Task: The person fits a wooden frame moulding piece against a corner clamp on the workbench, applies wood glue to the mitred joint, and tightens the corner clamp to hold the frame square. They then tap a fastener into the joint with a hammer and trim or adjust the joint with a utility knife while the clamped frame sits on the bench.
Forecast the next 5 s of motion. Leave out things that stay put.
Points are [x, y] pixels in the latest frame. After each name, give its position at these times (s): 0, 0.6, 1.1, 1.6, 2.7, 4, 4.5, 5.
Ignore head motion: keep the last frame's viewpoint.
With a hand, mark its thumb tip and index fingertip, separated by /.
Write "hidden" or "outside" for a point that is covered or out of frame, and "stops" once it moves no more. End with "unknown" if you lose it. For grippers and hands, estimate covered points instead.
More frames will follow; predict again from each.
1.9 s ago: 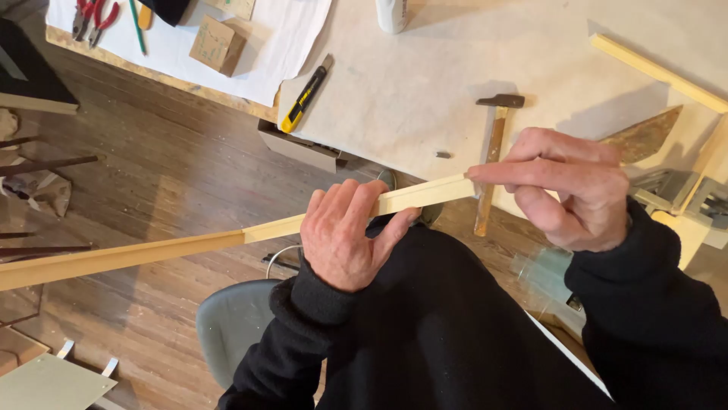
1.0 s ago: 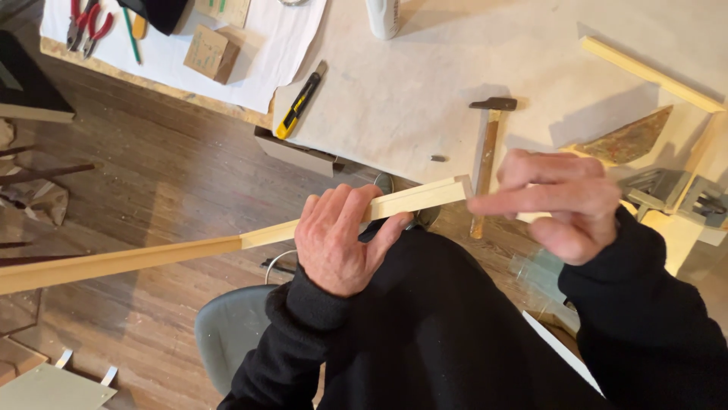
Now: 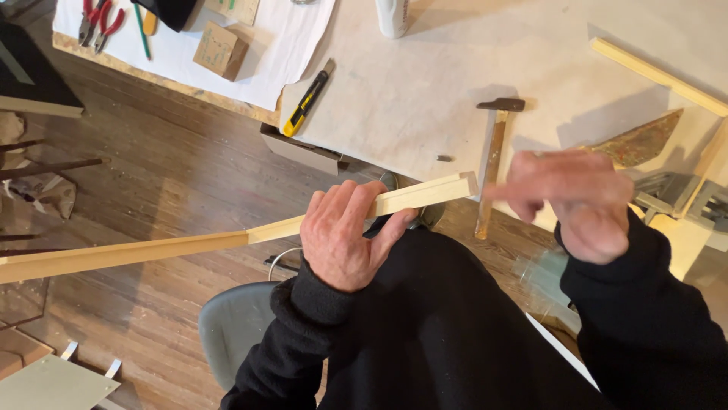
L-shaped wooden frame half: [249, 237] [279, 222] [385, 218] [392, 170] [309, 207] stops
left hand: [414, 204]/[382, 192] [387, 210]/[379, 186] [130, 235]/[186, 249] [181, 160]/[210, 181] [459, 184]/[483, 141] [457, 179]/[480, 142] stops
right hand: [577, 206]/[499, 203] [593, 169]/[529, 129] [484, 149]/[489, 74] [471, 137]/[531, 50] [547, 173]/[529, 161] [552, 188]/[530, 185] [549, 180]/[526, 181] [556, 189]/[532, 188]

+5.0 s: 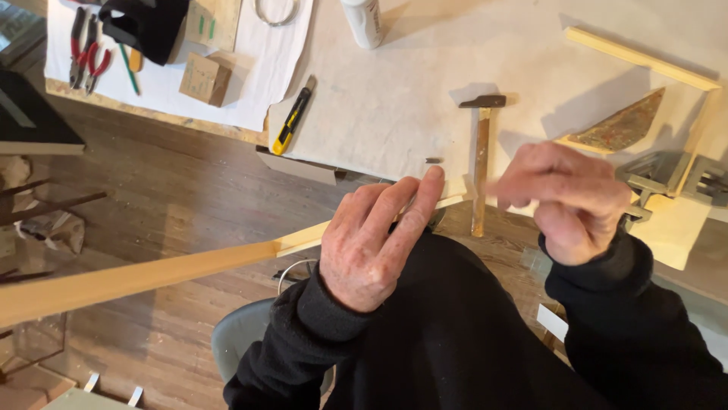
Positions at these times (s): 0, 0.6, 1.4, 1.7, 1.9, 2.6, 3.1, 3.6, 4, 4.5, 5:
L-shaped wooden frame half: [275, 247] [274, 251] [274, 251] [270, 253] [271, 253] [279, 248] [281, 251] [294, 259] [332, 246] [414, 236] [726, 387]
left hand: [419, 206]/[435, 170] [418, 204]/[434, 168] [415, 205]/[431, 170] [415, 206]/[431, 170] [417, 206]/[432, 170] [420, 210]/[435, 175] [422, 213]/[441, 174] [420, 204]/[441, 176] [438, 233]/[463, 216] [487, 288]/[535, 283] [659, 329]/[664, 339]
right hand: [524, 201]/[498, 204] [514, 212]/[483, 199] [514, 201]/[487, 200] [510, 203]/[484, 209] [512, 204]/[484, 212] [523, 200]/[487, 198] [518, 210]/[488, 209] [613, 229]/[544, 223] [517, 244]/[508, 229] [512, 234]/[497, 229] [576, 279]/[598, 255]

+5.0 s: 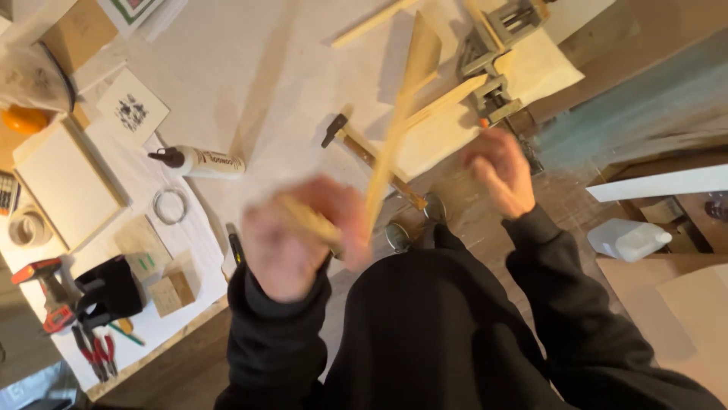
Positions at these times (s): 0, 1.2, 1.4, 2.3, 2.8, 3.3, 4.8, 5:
L-shaped wooden frame half: [370, 216] [374, 139] [371, 142] [375, 124] [375, 124] [375, 124] [370, 118] [369, 128]
L-shaped wooden frame half: [387, 14] [387, 14] [387, 14] [373, 9] [382, 12] [388, 10] outside outside
mottled triangular plate: [425, 51] [425, 51] [425, 51] [424, 26] [465, 15] [471, 13] [464, 17] [461, 21]
short wooden spacer strip: [444, 102] [444, 102] [444, 102] [444, 102] [444, 102] [444, 102] [449, 70] [449, 75]
left hand: [321, 223]/[348, 217] [349, 103]/[335, 98] [349, 110]/[334, 103] [415, 58]/[406, 42] [451, 42]/[442, 25] [456, 42]/[449, 20] [434, 112]/[425, 78] [414, 114]/[427, 85]
right hand: [480, 165]/[478, 135] [526, 63]/[541, 42] [544, 56]/[553, 40] outside/[474, 1] [464, 11]/[464, 11] [465, 14]/[464, 10] [469, 42]/[441, 10] [469, 44]/[440, 15]

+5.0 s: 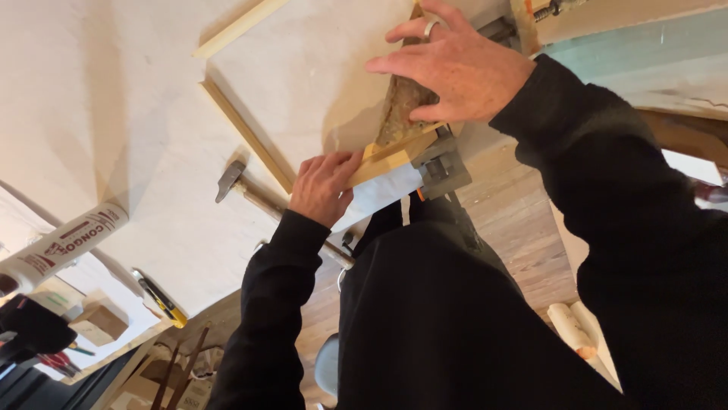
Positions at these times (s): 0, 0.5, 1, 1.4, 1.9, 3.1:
mottled triangular plate: [402, 105] [401, 106] [415, 87] [414, 88] [419, 72] [417, 70]
short wooden spacer strip: [387, 161] [383, 157] [397, 150] [429, 136] [399, 150] [400, 149]
metal corner clamp with two screw handles: [441, 159] [441, 159] [441, 159] [441, 159] [441, 159] [471, 50]
left hand: [343, 188]/[361, 152] [344, 188]/[358, 149] [361, 179]/[369, 164] [410, 163]/[425, 140] [430, 143]/[432, 141] [428, 137]/[430, 140]
right hand: [421, 112]/[374, 64] [417, 107]/[380, 75] [438, 92]/[408, 51] [443, 94]/[418, 53] [459, 237]/[482, 208] [462, 239]/[478, 223]

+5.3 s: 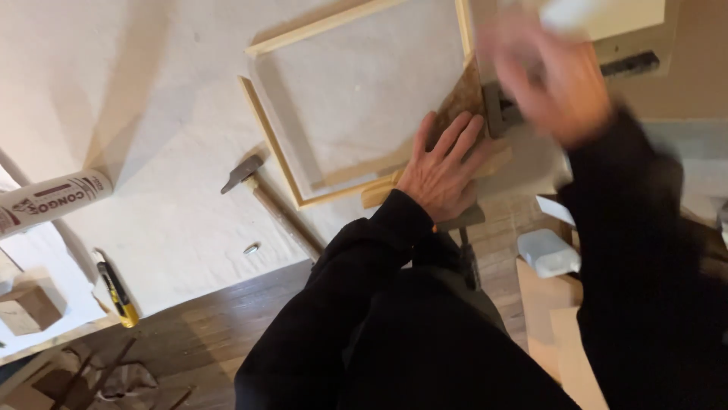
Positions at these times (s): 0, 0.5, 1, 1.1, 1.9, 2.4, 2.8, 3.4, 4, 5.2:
L-shaped wooden frame half: [301, 204] [308, 197] [303, 192] [299, 202] [289, 197] [283, 197] [282, 199] [282, 201] [277, 204] [277, 208]
L-shaped wooden frame half: [358, 13] outside outside outside stops
mottled triangular plate: [462, 100] [443, 98] [431, 96] [427, 102] [431, 106] [431, 106] [428, 107] [426, 109] [427, 107] [444, 107]
short wooden spacer strip: [381, 191] [368, 190] [363, 181] [359, 191] [351, 193] [348, 194] [346, 196] [345, 198] [342, 202] [350, 204]
metal corner clamp with two screw handles: [500, 108] [500, 108] [500, 108] [500, 108] [480, 106] [482, 104] [477, 106] [475, 109] [478, 106] [491, 111]
left hand: [469, 182]/[487, 137] [462, 168]/[478, 128] [461, 154]/[464, 131] [457, 176]/[460, 147] [453, 173]/[456, 150] [452, 175]/[454, 152] [451, 174]/[453, 154] [449, 176]/[450, 155] [449, 178]/[453, 155] [455, 188]/[460, 162]

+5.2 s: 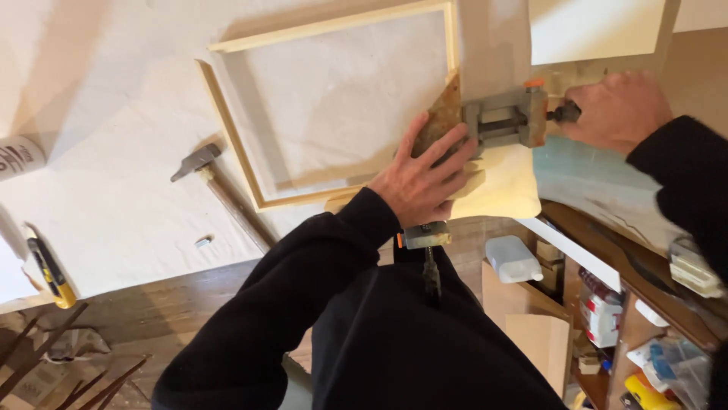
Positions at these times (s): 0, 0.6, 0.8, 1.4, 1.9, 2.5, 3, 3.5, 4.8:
L-shaped wooden frame half: [262, 205] [244, 169] [244, 158] [248, 153] [257, 160] [250, 173] [253, 175] [256, 172] [237, 174]
mottled triangular plate: [444, 112] [441, 98] [440, 98] [429, 107] [430, 103] [413, 133] stops
short wooden spacer strip: [339, 204] [463, 169] [465, 163] [461, 173] [441, 178] [394, 191] [387, 192] [385, 192] [376, 196]
metal corner clamp with two screw handles: [491, 120] [485, 111] [491, 105] [483, 112] [492, 104] stops
left hand: [447, 197]/[455, 172] [445, 195]/[453, 147] [450, 190]/[458, 147] [446, 189]/[459, 150] [437, 196]/[466, 136] [335, 194]/[333, 188] [338, 195]/[339, 185] [342, 195]/[350, 184] [323, 202]/[321, 178]
right hand: [566, 118]/[588, 102] [542, 227]/[543, 226] [448, 259]/[426, 278] [425, 262]/[442, 260] [401, 208]/[469, 175] [396, 201]/[456, 168] [404, 199]/[444, 172] [403, 199]/[442, 173] [402, 201]/[438, 176]

